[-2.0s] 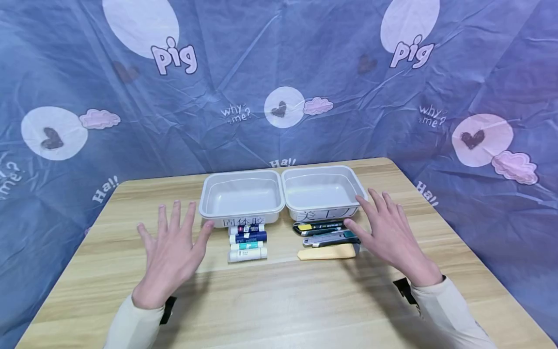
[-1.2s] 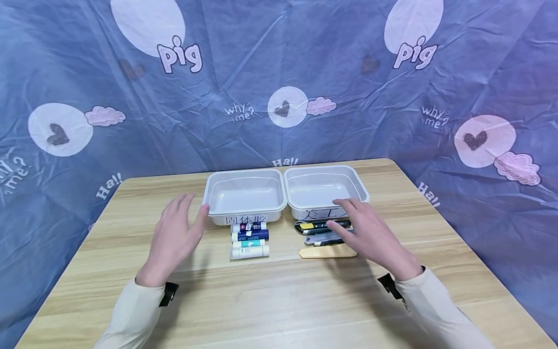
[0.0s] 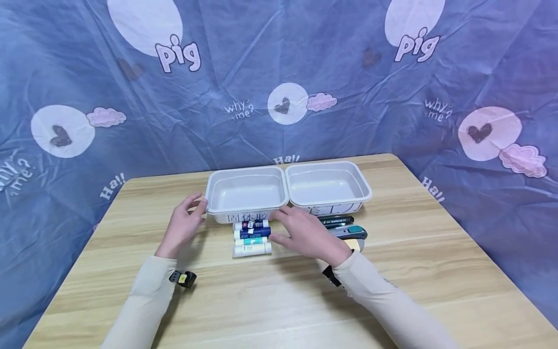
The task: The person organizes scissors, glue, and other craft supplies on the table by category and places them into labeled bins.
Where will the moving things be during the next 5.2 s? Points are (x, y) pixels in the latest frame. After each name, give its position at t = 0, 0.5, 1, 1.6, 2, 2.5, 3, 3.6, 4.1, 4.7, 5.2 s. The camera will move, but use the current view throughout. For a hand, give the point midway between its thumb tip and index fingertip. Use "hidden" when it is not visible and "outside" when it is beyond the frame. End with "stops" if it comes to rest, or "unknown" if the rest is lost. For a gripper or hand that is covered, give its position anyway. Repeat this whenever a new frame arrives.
white glue stick: (252, 249) (252, 249) (252, 249) (252, 251) (253, 253) (253, 253) (252, 253) (252, 246) (255, 232) (256, 222) (261, 213)
right hand: (273, 230) (271, 238) (270, 247) (268, 254) (269, 255) (270, 256) (269, 254) (267, 246) (269, 232) (272, 222) (277, 213)

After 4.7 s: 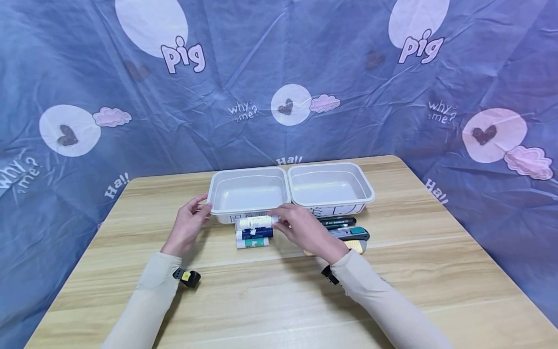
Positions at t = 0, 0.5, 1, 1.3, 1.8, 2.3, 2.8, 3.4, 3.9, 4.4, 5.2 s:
white glue stick: (259, 222) (264, 214) (266, 208) (268, 205) (270, 204) (271, 205) (271, 204) (270, 203) (269, 203) (252, 204) (252, 204)
right hand: (274, 222) (280, 214) (282, 209) (284, 206) (287, 205) (288, 205) (289, 204) (288, 204) (287, 203) (287, 207) (282, 214)

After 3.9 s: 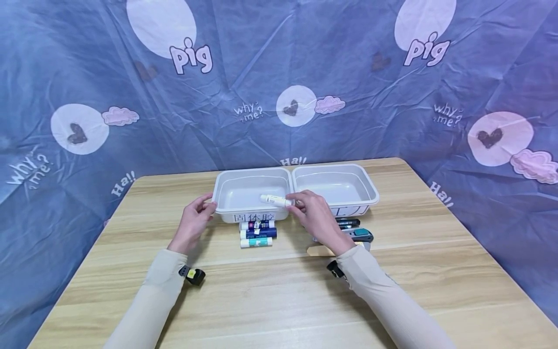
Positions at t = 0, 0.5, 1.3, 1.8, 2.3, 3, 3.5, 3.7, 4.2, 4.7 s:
white glue stick: (276, 201) (259, 202) stops
right hand: (292, 203) (292, 206) (286, 213) (278, 230) (276, 245) (273, 249) (276, 249) (276, 250) (276, 251) (273, 245)

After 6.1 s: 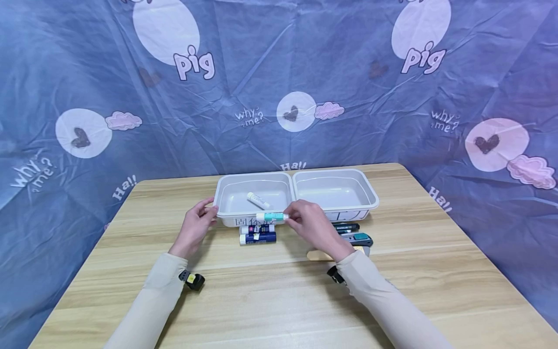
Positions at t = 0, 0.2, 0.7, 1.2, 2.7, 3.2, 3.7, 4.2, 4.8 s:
teal and white glue stick: (272, 217) (274, 215) (278, 209) (279, 206) stops
navy glue stick with blue cap: (258, 238) (258, 238) (258, 238) (258, 238) (258, 238) (258, 238) (258, 238) (259, 243) (257, 251)
right hand: (290, 221) (292, 218) (295, 215) (296, 213) (290, 215) (280, 234) (276, 247) (274, 250) (277, 252)

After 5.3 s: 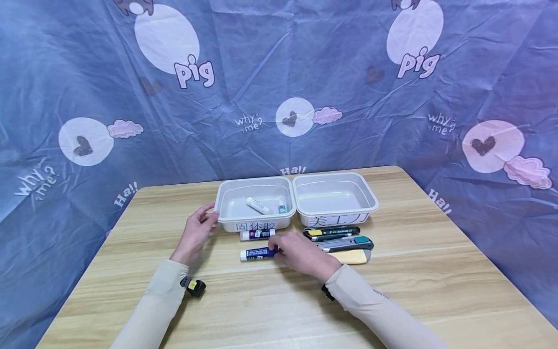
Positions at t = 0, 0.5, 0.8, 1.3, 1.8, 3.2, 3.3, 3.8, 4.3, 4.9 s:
navy glue stick with blue cap: (259, 254) (262, 245) (264, 236) (266, 228) (270, 221) (280, 208) (279, 208) (283, 206) (286, 207) (287, 208)
right hand: (278, 257) (280, 249) (282, 242) (285, 234) (289, 228) (297, 214) (297, 214) stops

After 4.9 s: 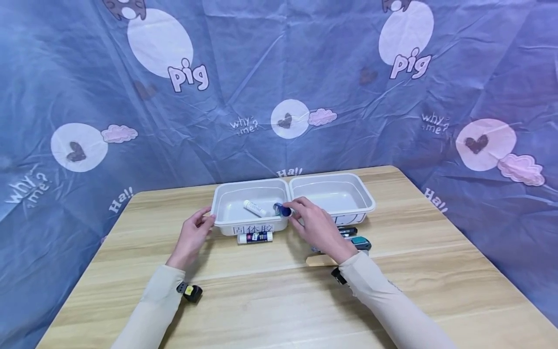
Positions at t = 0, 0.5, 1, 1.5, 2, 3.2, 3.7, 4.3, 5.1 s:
navy glue stick with blue cap: (282, 209) (284, 210) (268, 210) stops
navy glue stick with white ends: (255, 238) (255, 238) (255, 238) (255, 238) (255, 238) (257, 249) (258, 257) (259, 256) (263, 243)
right hand: (291, 213) (290, 213) (288, 216) (281, 227) (270, 247) (273, 252) (276, 255) (278, 255) (280, 243)

